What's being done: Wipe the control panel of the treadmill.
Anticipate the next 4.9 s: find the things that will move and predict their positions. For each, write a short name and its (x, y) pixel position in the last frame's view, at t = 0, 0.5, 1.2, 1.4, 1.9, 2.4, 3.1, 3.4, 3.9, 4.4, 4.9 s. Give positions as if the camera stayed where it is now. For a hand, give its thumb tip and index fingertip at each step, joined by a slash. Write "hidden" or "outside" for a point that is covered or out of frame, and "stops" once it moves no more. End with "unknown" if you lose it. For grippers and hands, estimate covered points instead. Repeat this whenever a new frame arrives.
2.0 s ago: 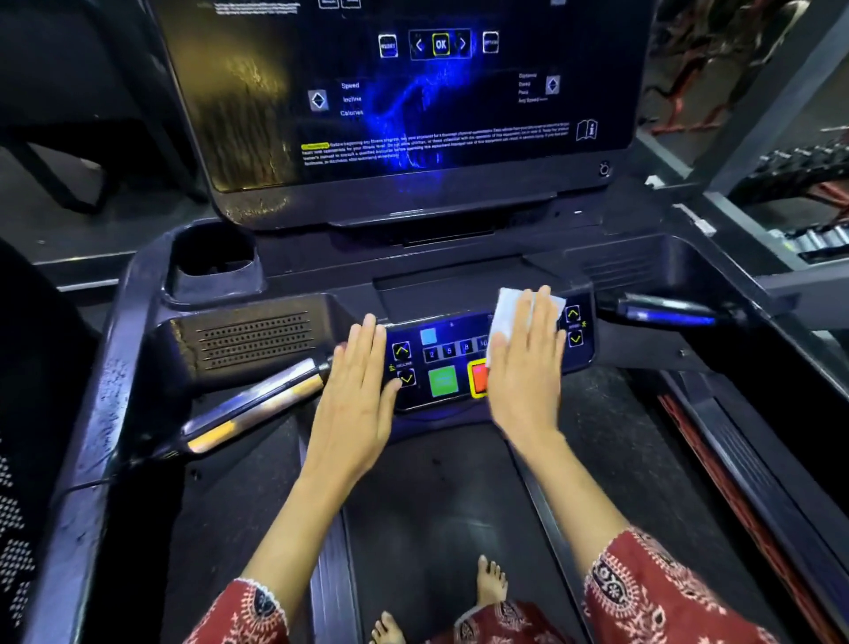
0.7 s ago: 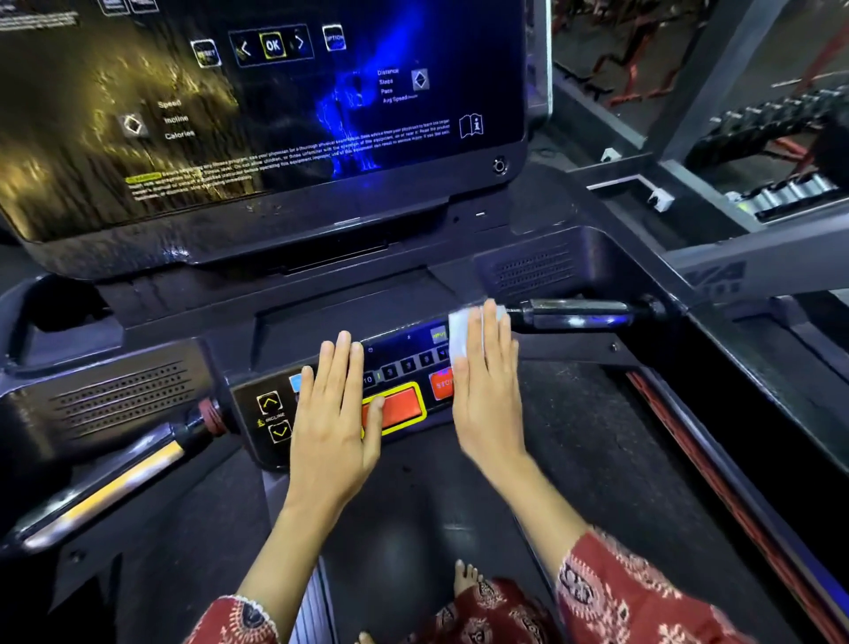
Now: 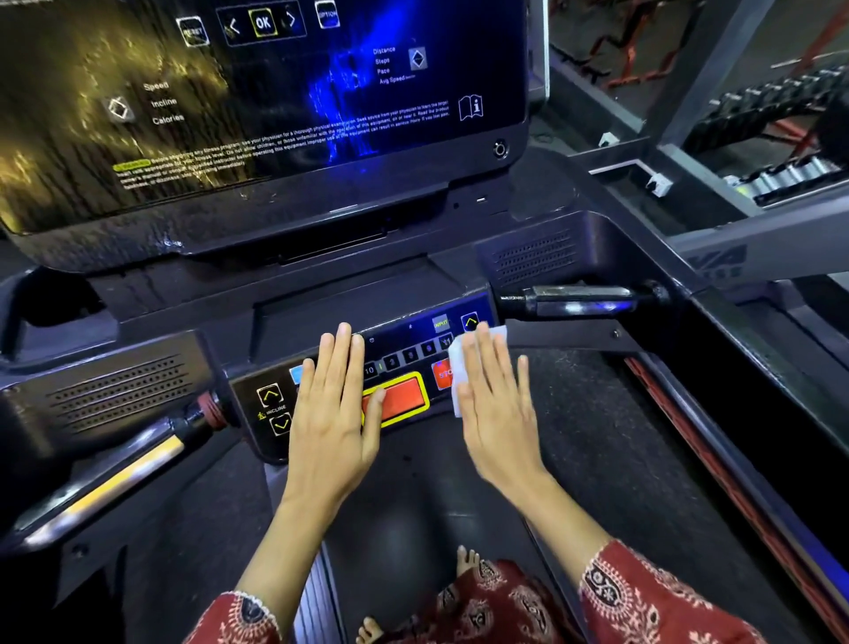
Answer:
folded white wipe: (476, 365) (424, 376) (261, 384) (275, 387) (454, 309) (458, 317) (601, 297) (536, 301) (617, 301) (619, 301) (612, 304)
left hand: (375, 383)/(346, 334) (314, 422)/(282, 373) (217, 450)/(181, 399) (223, 444)/(187, 392) (286, 389)/(268, 342) (427, 343)/(410, 302) (508, 313)/(491, 276) (516, 319)/(501, 283) (533, 313)/(514, 284) (546, 310)/(528, 284) (510, 331)/(527, 285)
right hand: (463, 377)/(471, 329) (417, 401)/(424, 353) (281, 407)/(272, 350) (265, 421)/(260, 365) (447, 305)/(459, 282) (467, 351)/(458, 303) (602, 287)/(591, 283) (551, 307)/(539, 280) (619, 301)/(616, 281) (604, 296)/(594, 282) (602, 300)/(614, 281)

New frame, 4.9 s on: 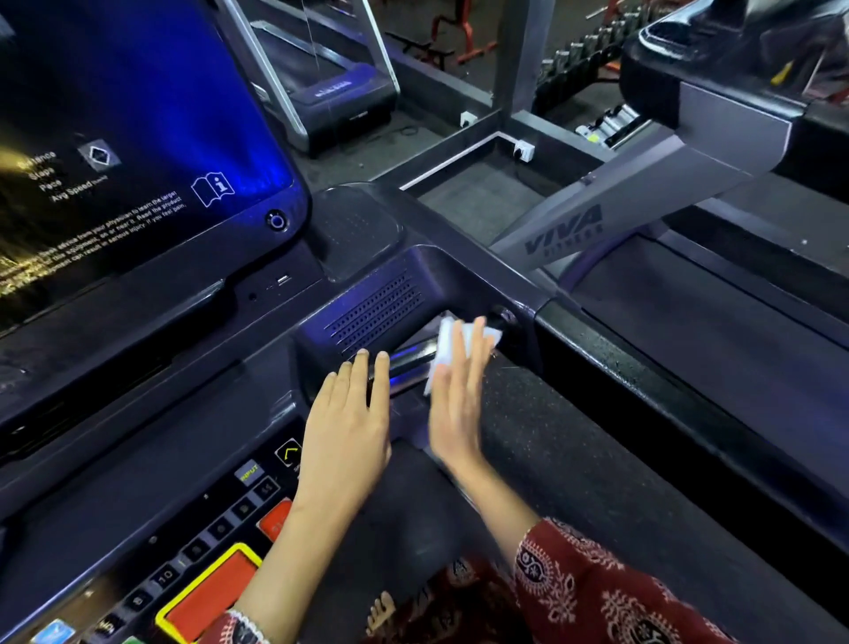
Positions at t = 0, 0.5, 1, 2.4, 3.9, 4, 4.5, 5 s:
folded white wipe: (460, 349) (473, 351) (339, 446) (565, 333) (774, 477) outside outside outside
left hand: (365, 413)/(364, 359) (335, 429)/(333, 383) (294, 445)/(292, 398) (474, 329)/(466, 298) (638, 396)/(635, 361) (664, 417)/(664, 381) (819, 537)/(797, 470) outside
right hand: (445, 353)/(459, 319) (457, 341)/(482, 340) (322, 475)/(344, 418) (571, 335)/(584, 311) (805, 498)/(835, 480) outside outside outside

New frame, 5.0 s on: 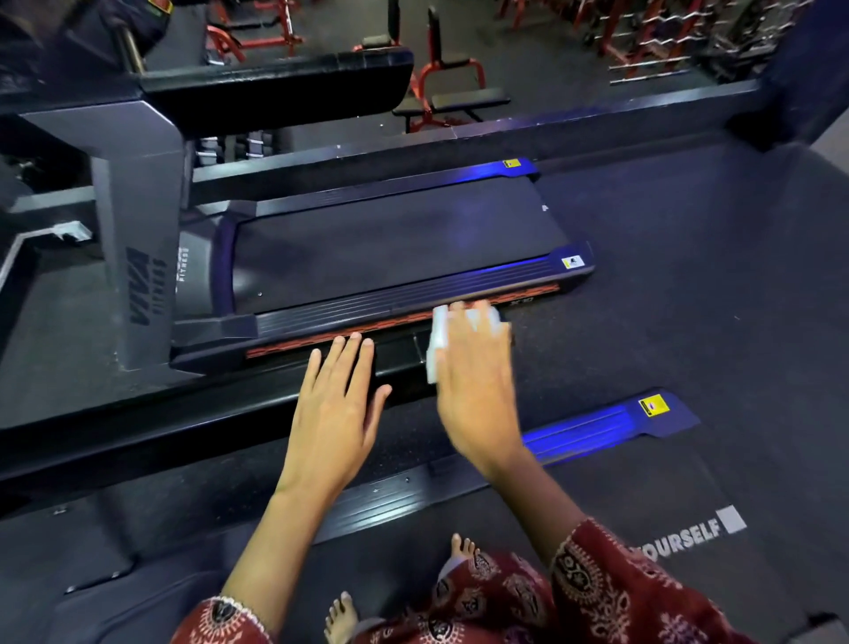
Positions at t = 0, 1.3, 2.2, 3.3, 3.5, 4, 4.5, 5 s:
folded white wipe: (460, 339) (364, 365) (79, 424) outside outside (159, 414) (387, 359) (395, 371)
left hand: (380, 381)/(357, 345) (157, 445)/(146, 404) outside outside outside (38, 500)/(43, 455) (203, 451)/(187, 408) (323, 415)/(296, 375)
right hand: (442, 348)/(445, 314) (323, 377)/(341, 345) (59, 422)/(99, 394) outside outside (152, 429)/(159, 376) (361, 378)/(373, 334) (368, 392)/(379, 349)

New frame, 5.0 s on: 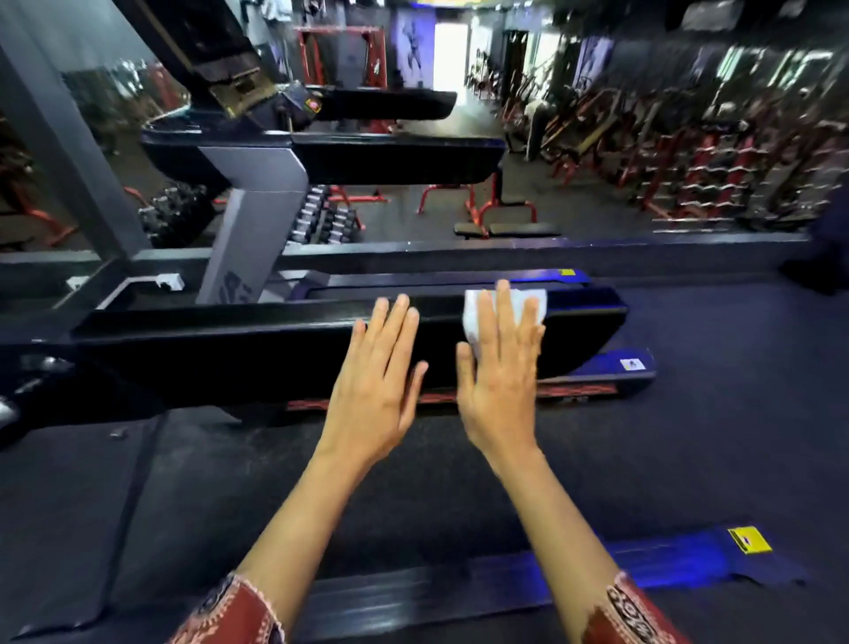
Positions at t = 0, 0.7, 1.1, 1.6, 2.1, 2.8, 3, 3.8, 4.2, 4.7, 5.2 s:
folded white wipe: (503, 319) (552, 334) (574, 317) (504, 343) (433, 365) (459, 340) (533, 365) (457, 345) (376, 352) (281, 340) (212, 335)
left hand: (418, 357)/(403, 306) (427, 360)/(400, 318) (427, 361)/(402, 319) (426, 363)/(401, 322) (372, 392)/(341, 358) (389, 395)/(361, 360) (427, 389)/(405, 354) (408, 383)/(392, 349) (320, 392)/(291, 362) (240, 401)/(195, 373) (181, 410)/(130, 385)
right hand: (469, 339)/(489, 293) (511, 358)/(536, 317) (528, 338)/(553, 294) (481, 361)/(495, 323) (439, 380)/(439, 350) (442, 363)/(452, 323) (512, 371)/(527, 338) (437, 368)/(442, 328) (366, 373)/(360, 339) (294, 359)/(275, 324) (210, 363)/(184, 325)

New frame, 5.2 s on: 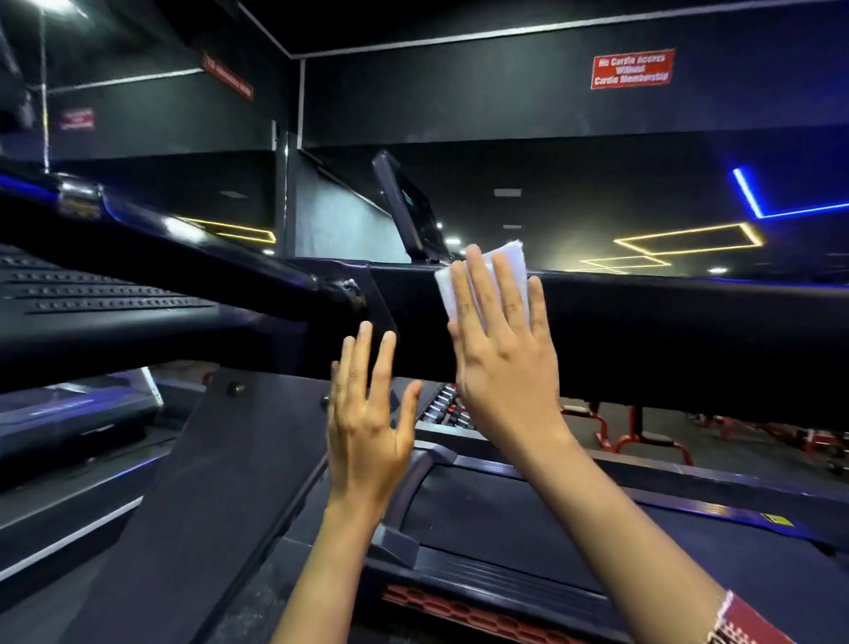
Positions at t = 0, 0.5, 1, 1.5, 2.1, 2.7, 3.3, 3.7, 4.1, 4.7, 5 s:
folded white wipe: (483, 281) (402, 301) (408, 321) (573, 327) (793, 371) (582, 355) (814, 376) outside outside (668, 343) (675, 308)
left hand: (409, 377)/(380, 331) (388, 375)/(355, 329) (381, 384)/(351, 335) (463, 380)/(422, 332) (580, 392)/(553, 335) (547, 402)/(525, 346) (672, 407)/(647, 347) (787, 419)/(769, 357) (756, 391)/(738, 330) (569, 364)/(550, 309) (501, 358)/(476, 307)
right hand: (463, 321)/(466, 262) (420, 353)/(395, 295) (415, 359)/(389, 307) (581, 361)/(595, 305) (705, 386)/(745, 327) (605, 395)/(564, 343) (809, 440)/(798, 354) outside outside (657, 391)/(658, 328) (627, 332)/(660, 277)

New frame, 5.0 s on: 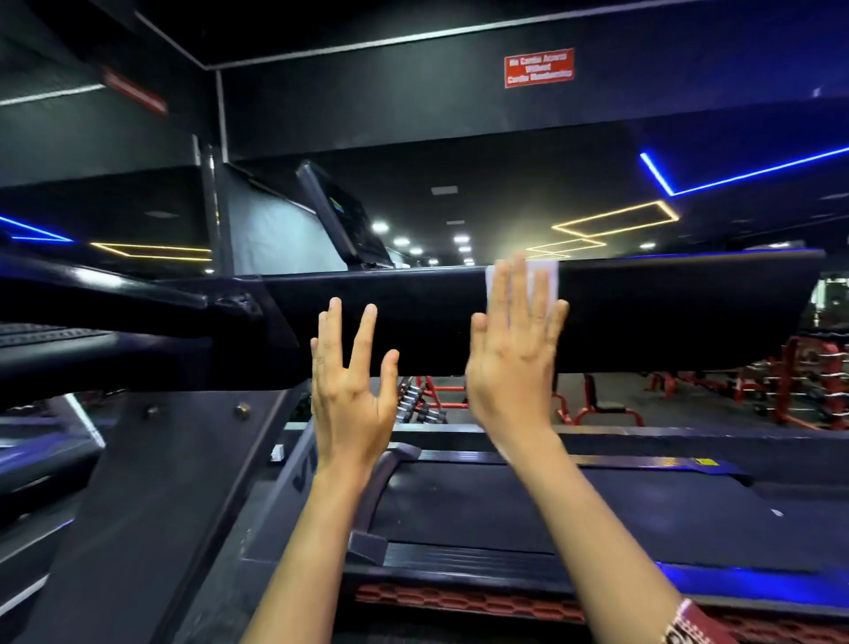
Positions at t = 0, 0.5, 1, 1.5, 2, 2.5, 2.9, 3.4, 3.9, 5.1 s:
folded white wipe: (521, 288) (406, 291) (306, 297) (334, 307) (408, 289) (380, 276) (388, 295) (238, 303) (125, 307) outside
left hand: (388, 348)/(364, 306) (317, 368)/(294, 324) (290, 386)/(276, 338) (305, 375)/(279, 333) (342, 299)/(309, 269) (341, 277)/(327, 277) (291, 275)/(271, 274) (185, 275)/(158, 261) (49, 328)/(5, 293) outside
right hand: (487, 313)/(509, 264) (372, 335)/(372, 282) (307, 338)/(289, 291) (361, 356)/(328, 304) (398, 312)/(397, 266) (384, 276)/(391, 278) (390, 319)/(387, 284) (259, 327)/(245, 296) (147, 334)/(118, 303) outside

